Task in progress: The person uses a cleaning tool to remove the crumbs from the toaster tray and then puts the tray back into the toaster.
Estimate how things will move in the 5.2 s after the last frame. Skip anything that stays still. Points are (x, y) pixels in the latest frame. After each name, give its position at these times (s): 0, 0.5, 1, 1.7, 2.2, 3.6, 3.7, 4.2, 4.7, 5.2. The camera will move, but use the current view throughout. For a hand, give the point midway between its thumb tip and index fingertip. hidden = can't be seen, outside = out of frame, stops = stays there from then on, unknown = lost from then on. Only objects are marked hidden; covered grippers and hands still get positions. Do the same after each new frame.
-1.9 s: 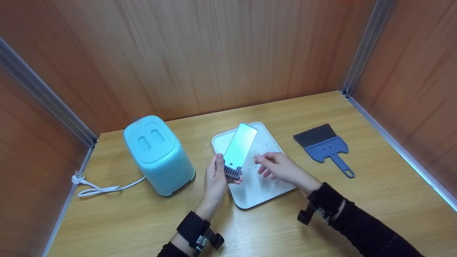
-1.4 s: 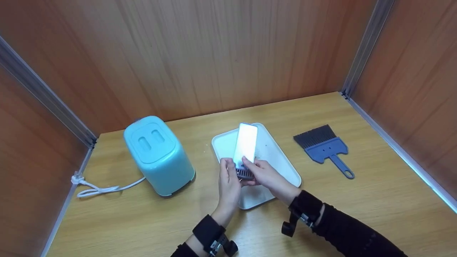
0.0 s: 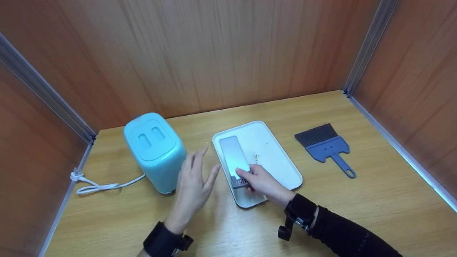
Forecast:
metal toaster crumb tray: (234, 160) (220, 177) (208, 198) (193, 204) (191, 201) (186, 195) (186, 194) (186, 192) (184, 190) (182, 189)
left hand: (210, 157) (179, 155) (164, 158) unknown
right hand: (233, 172) (221, 191) (211, 212) (196, 218) (191, 213) (184, 201) (184, 201) (183, 198) (185, 192) (187, 201)

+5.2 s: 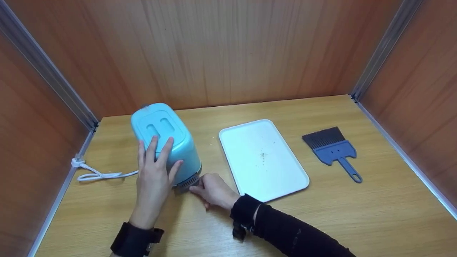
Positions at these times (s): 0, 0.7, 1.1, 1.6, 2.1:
right hand: (192, 195) (192, 193) (191, 191) (190, 186) (189, 185)

